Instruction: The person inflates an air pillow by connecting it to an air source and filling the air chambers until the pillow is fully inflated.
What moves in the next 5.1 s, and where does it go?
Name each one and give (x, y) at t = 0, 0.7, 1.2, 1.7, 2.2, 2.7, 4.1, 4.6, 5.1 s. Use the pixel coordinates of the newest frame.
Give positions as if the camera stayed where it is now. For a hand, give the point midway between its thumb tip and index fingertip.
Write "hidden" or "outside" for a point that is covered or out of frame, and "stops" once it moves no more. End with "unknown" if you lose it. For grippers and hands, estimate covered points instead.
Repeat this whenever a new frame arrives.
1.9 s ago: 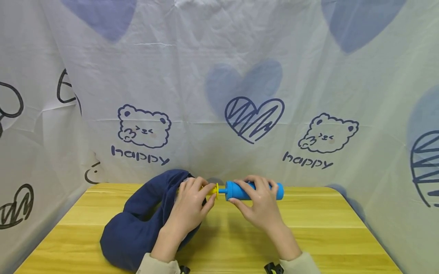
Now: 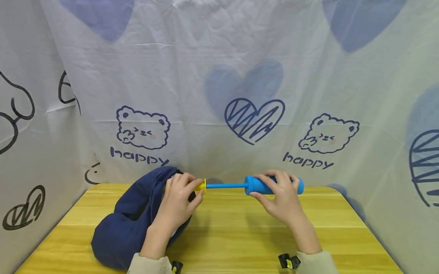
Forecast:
navy blue U-shaped inflatable neck pillow: (140, 221) (151, 223) (154, 224) (147, 222) (141, 221) (148, 223) (151, 225) (143, 223) (144, 224)
blue hand air pump with yellow nozzle: (252, 185) (241, 190) (239, 190) (246, 187) (251, 185) (244, 189) (242, 191) (248, 187) (247, 188)
left hand: (205, 185) (215, 188) (217, 189) (210, 186) (204, 185) (214, 189) (215, 190) (206, 187) (207, 187)
right hand: (248, 184) (231, 187) (229, 188) (241, 185) (248, 183) (235, 187) (232, 189) (245, 185) (243, 186)

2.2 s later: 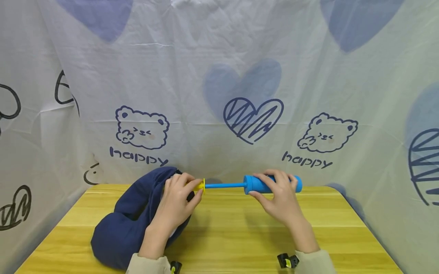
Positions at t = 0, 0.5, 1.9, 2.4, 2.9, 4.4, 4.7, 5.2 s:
navy blue U-shaped inflatable neck pillow: (139, 221) (147, 223) (149, 225) (142, 222) (142, 223) (150, 222) (148, 223) (144, 219)
blue hand air pump with yellow nozzle: (250, 184) (243, 188) (241, 190) (247, 186) (247, 187) (241, 188) (245, 188) (251, 185)
left hand: (203, 185) (213, 188) (214, 189) (205, 186) (206, 186) (212, 188) (210, 187) (204, 185)
right hand: (247, 182) (234, 186) (231, 188) (244, 184) (242, 185) (234, 187) (238, 186) (249, 184)

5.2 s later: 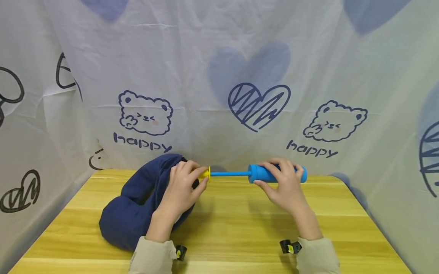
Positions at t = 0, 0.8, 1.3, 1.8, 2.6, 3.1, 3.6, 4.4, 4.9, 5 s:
navy blue U-shaped inflatable neck pillow: (149, 205) (152, 208) (159, 208) (156, 207) (147, 204) (144, 203) (153, 207) (159, 207) (165, 207) (166, 207)
blue hand air pump with yellow nozzle: (255, 174) (248, 177) (239, 180) (243, 178) (252, 174) (256, 173) (248, 178) (239, 181) (242, 189) (244, 189)
left hand: (207, 173) (216, 176) (220, 178) (216, 176) (207, 172) (205, 172) (215, 176) (220, 179) (226, 183) (226, 184)
right hand: (253, 172) (241, 174) (229, 178) (234, 177) (250, 172) (255, 171) (241, 176) (228, 179) (227, 184) (227, 185)

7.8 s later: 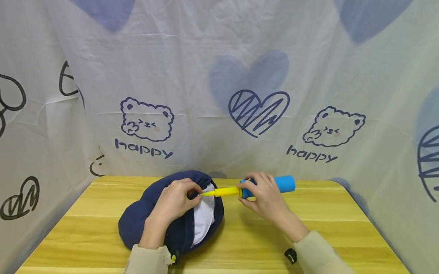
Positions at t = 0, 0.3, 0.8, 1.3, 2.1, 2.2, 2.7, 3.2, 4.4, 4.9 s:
blue hand air pump with yellow nozzle: (250, 189) (251, 192) (251, 190) (250, 183) (269, 182) stops
right hand: (236, 190) (236, 190) (239, 189) (238, 183) (257, 181) (258, 182) (257, 184) (255, 180) (210, 183) (207, 185)

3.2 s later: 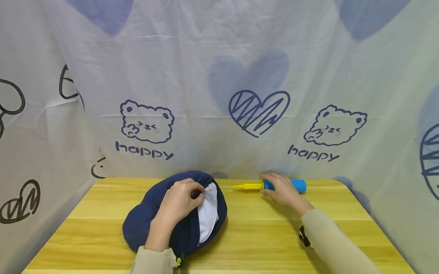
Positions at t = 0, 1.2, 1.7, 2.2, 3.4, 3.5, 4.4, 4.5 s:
left hand: (204, 192) (203, 188) (203, 188) (203, 189) (202, 185) (202, 185) (217, 196) (217, 198)
right hand: (257, 180) (211, 184) (208, 186) (205, 189) (207, 190) (207, 190) (225, 188) (224, 189)

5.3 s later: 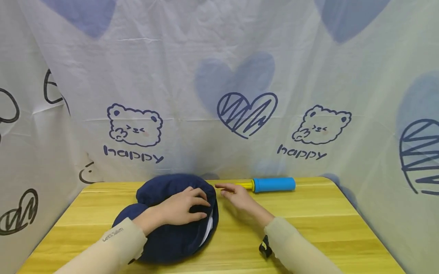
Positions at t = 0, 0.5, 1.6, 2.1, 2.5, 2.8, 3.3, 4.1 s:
left hand: (208, 207) (205, 177) (207, 184) stops
right hand: (217, 186) (213, 181) (214, 186) (216, 190) (217, 194) (218, 197) (217, 202) (215, 214)

